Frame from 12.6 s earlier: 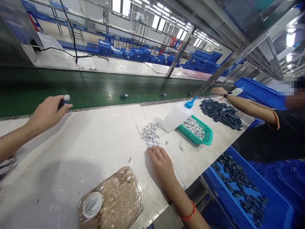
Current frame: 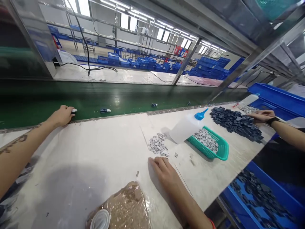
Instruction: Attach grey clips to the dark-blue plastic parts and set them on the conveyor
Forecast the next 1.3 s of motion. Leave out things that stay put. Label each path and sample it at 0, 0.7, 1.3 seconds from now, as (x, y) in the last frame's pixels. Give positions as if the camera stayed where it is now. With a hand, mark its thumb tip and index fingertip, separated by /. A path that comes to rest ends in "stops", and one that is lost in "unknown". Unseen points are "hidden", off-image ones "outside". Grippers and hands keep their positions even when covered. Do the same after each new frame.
dark-blue plastic part with pale tip: (73, 111) (59, 115) (59, 115)
right hand: (161, 164)/(150, 158) (160, 164)/(152, 158) (161, 180)/(156, 178)

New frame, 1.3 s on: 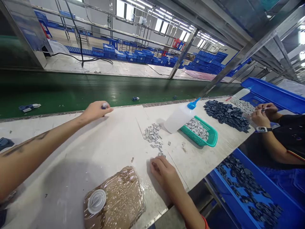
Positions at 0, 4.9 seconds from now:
dark-blue plastic part with pale tip: (135, 99) (106, 90)
left hand: (113, 109)/(109, 111) (114, 93)/(109, 94)
right hand: (154, 165)/(150, 163) (157, 179)/(155, 177)

